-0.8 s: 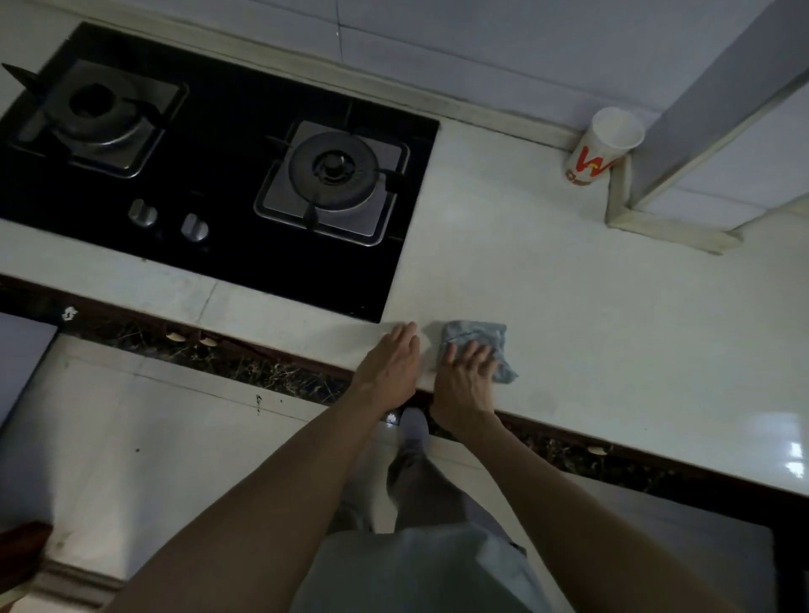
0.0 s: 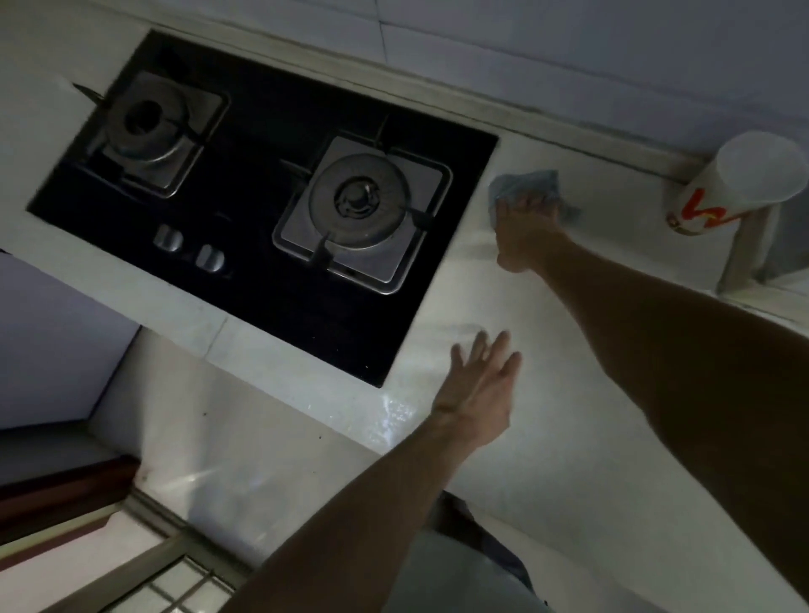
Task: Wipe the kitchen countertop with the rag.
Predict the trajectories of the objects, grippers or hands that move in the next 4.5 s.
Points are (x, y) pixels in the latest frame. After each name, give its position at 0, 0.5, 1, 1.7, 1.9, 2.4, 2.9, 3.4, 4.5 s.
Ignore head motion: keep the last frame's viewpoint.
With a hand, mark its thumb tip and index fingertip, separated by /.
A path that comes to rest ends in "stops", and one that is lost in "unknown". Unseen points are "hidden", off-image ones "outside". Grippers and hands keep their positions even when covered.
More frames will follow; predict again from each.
blue-gray rag: (526, 200) (601, 237) (731, 357) (534, 315) (602, 361) (624, 432) (496, 448) (576, 533) (571, 448)
left hand: (502, 392)/(516, 344) (498, 396)/(509, 367) (507, 419)/(514, 381) (468, 447)/(472, 414) (463, 447)/(469, 432) (420, 496)/(436, 457) (403, 503)/(420, 469) (406, 502)/(421, 474) (503, 555)/(514, 527)
right hand: (506, 250)/(509, 194) (565, 289)/(584, 246) (642, 366)/(711, 330) (546, 356)/(523, 313) (604, 419)/(589, 367) (556, 412)/(596, 405) (481, 515)/(477, 454) (515, 531)/(554, 520) (567, 524)/(551, 477)

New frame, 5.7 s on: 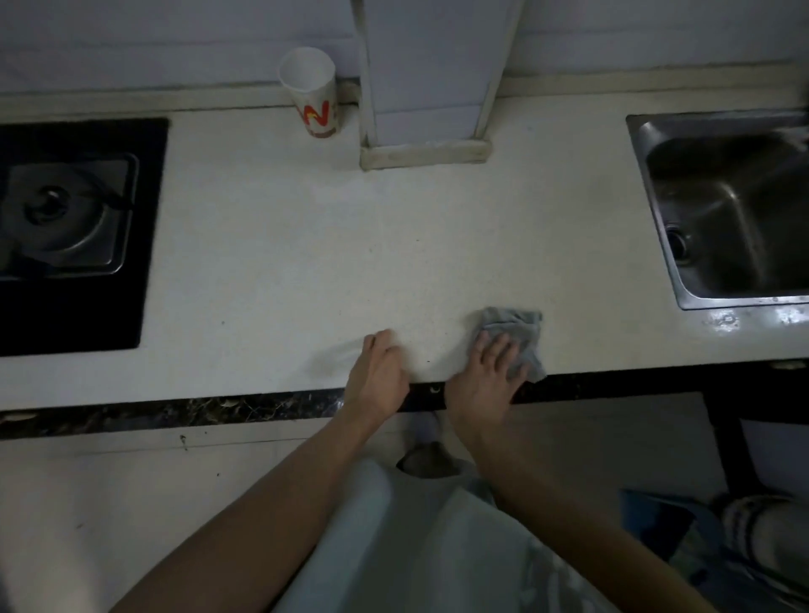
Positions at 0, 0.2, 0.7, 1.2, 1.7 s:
blue-gray rag: (509, 341) (409, 326) (334, 260) (506, 203) (318, 253)
left hand: (397, 363)/(401, 350) (368, 373)/(372, 361) (346, 382)/(341, 360) (350, 380)/(352, 363) (356, 379)/(355, 354)
right hand: (464, 371)/(484, 337) (377, 374)/(387, 328) (350, 292)/(326, 270) (471, 220)/(487, 209) (341, 285)/(315, 273)

